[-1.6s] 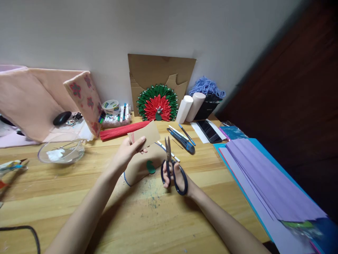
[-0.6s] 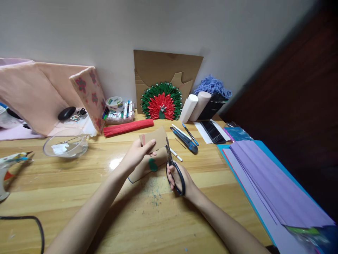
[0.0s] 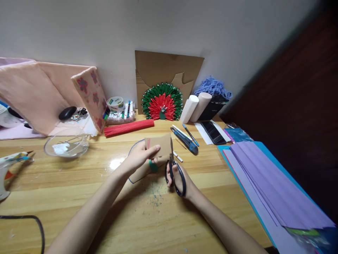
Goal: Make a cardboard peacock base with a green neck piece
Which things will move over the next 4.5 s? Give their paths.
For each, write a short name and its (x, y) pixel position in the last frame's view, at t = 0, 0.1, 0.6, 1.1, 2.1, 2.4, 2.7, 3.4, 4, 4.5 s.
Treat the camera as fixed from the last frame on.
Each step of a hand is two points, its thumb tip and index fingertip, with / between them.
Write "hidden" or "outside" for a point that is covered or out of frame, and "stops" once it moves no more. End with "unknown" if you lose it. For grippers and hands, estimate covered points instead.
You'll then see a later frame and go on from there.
black-handled scissors: (174, 168) (175, 167) (178, 167) (193, 149) (193, 147) (188, 151) (187, 151) (189, 152) (185, 154) (172, 170)
small rectangular cardboard piece: (160, 146) (162, 149) (165, 151) (121, 143) (118, 143) stops
thin cardboard strip: hidden hidden hidden (167, 145) (165, 134) (174, 152) (174, 153) (174, 152) (152, 134) (157, 140)
left hand: (164, 147)/(160, 153) (165, 149)/(163, 153) (169, 154)/(167, 159) (118, 136)/(109, 136) (159, 137)/(157, 142) (165, 152)/(165, 155) (167, 149)/(168, 151) (176, 152)/(172, 156) (154, 132)/(150, 134) (160, 142)/(158, 144)
right hand: (173, 165)/(167, 172) (175, 163)/(167, 172) (175, 162)/(170, 172) (185, 147)/(188, 153) (183, 146)/(187, 150) (180, 147)/(179, 153) (180, 149)/(180, 152) (176, 154)/(182, 154) (184, 149)/(177, 158) (174, 166)/(165, 176)

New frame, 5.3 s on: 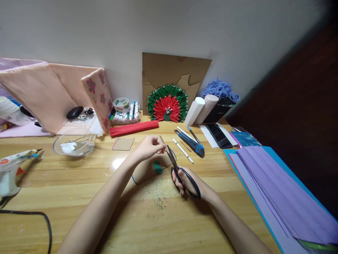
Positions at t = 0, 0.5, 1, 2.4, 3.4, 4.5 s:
black-handled scissors: (178, 172) (179, 171) (177, 171) (177, 170) (176, 170) (180, 160)
left hand: (166, 147)/(163, 149) (167, 146)/(163, 149) (163, 140)/(159, 144) stops
right hand: (179, 170)/(174, 180) (176, 172)/(177, 179) (171, 173)/(175, 179) (172, 174)/(176, 177) (169, 173)/(172, 177) (181, 160)/(184, 161)

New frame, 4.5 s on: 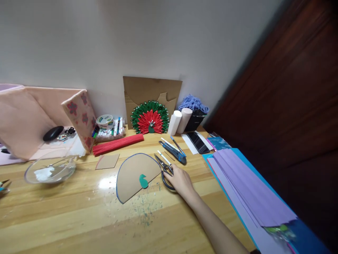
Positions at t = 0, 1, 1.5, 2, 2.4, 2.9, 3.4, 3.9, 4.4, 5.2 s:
black-handled scissors: (166, 171) (164, 163) (168, 162) (169, 159) stops
folded purple crepe paper: (251, 187) (251, 187) (251, 187) (251, 187) (251, 187) (257, 175) (248, 180) stops
stack of colored paper: (238, 205) (238, 205) (238, 205) (238, 205) (238, 205) (238, 205) (239, 196) (243, 194) (239, 193) (240, 193)
right hand: (166, 172)/(169, 172) (165, 166)/(167, 163) (168, 163)/(171, 160) (198, 170)/(196, 168) (253, 198)/(265, 184) (277, 197)/(273, 189) (242, 211)/(258, 187) (249, 209)/(252, 188) (251, 206)/(253, 189) (250, 206)/(253, 190)

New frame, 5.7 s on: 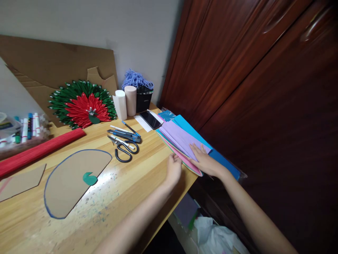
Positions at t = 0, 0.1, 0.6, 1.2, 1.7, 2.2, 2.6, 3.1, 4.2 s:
folded purple crepe paper: (185, 139) (185, 139) (185, 139) (185, 139) (185, 139) (183, 144) (176, 144) (164, 151) (149, 147)
green crepe paper pack: hidden hidden hidden hidden hidden hidden (199, 182) (182, 181) (156, 148)
folded blue crepe paper: (192, 131) (192, 131) (192, 131) (192, 131) (192, 131) (192, 131) (192, 131) (190, 136) (164, 147)
lavender paper sheet: (188, 159) (188, 159) (188, 159) (188, 159) (188, 159) (188, 159) (188, 159) (188, 159) (180, 146)
left hand: (181, 159)/(180, 153) (182, 159)/(181, 153) (185, 161)/(183, 154) (188, 164)/(185, 155) (186, 166)/(186, 159) (179, 161)/(176, 157) (182, 158)/(182, 155) (172, 154)/(168, 150) (153, 153)/(160, 146)
right hand: (188, 158)/(190, 145) (188, 158)/(190, 145) (189, 159)/(190, 145) (188, 158)/(190, 145) (184, 162)/(189, 146) (193, 149)/(192, 144) (187, 155)/(186, 149) (193, 143)/(195, 136) (180, 155)/(181, 149)

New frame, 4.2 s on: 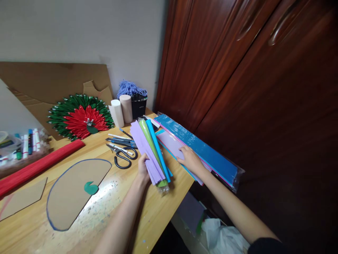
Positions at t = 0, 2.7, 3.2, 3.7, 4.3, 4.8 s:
fan-shaped cardboard base: (76, 190) (76, 190) (76, 190) (76, 190) (76, 192) (55, 213)
green peacock neck piece: (91, 188) (91, 188) (91, 188) (91, 188) (86, 198) (79, 209)
folded purple crepe paper: (146, 152) (138, 165) stops
green crepe paper pack: (153, 152) (193, 172) (193, 172) (193, 172) hidden hidden
folded blue crepe paper: (159, 150) (139, 176) stops
stack of colored paper: (180, 154) (178, 204) hidden hidden hidden hidden
lavender paper sheet: (177, 148) (136, 168) (128, 166) (111, 167) (134, 158) outside
left hand: (151, 157)/(157, 150) (141, 236)/(156, 235) unknown
right hand: (178, 157)/(178, 150) (145, 145)/(144, 142) (137, 152)/(134, 143) (126, 173)/(117, 163) (141, 159)/(132, 152) (45, 188)/(19, 201)

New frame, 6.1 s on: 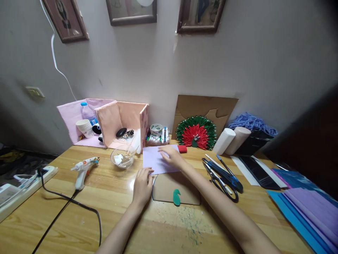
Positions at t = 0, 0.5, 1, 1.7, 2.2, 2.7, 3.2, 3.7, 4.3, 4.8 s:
white marker: hidden hidden hidden hidden hidden hidden (150, 133) (155, 145) (183, 168) (256, 192)
left hand: (149, 176)/(155, 172) (148, 176)/(154, 173) (148, 176)/(154, 172) (149, 176)/(156, 173) (150, 176)/(156, 174) (150, 177)/(156, 175) (151, 176)/(156, 175) (153, 173)/(159, 171) (188, 181)/(190, 185) (176, 189)/(172, 200)
right hand: (162, 154)/(158, 152) (159, 130)/(158, 130) (155, 134)/(154, 137) (150, 139)/(152, 137) (152, 140)/(152, 137) (153, 139)/(153, 137) (151, 139)/(151, 136) (161, 145)/(159, 145) (190, 195)/(191, 178) (230, 187)/(219, 176)

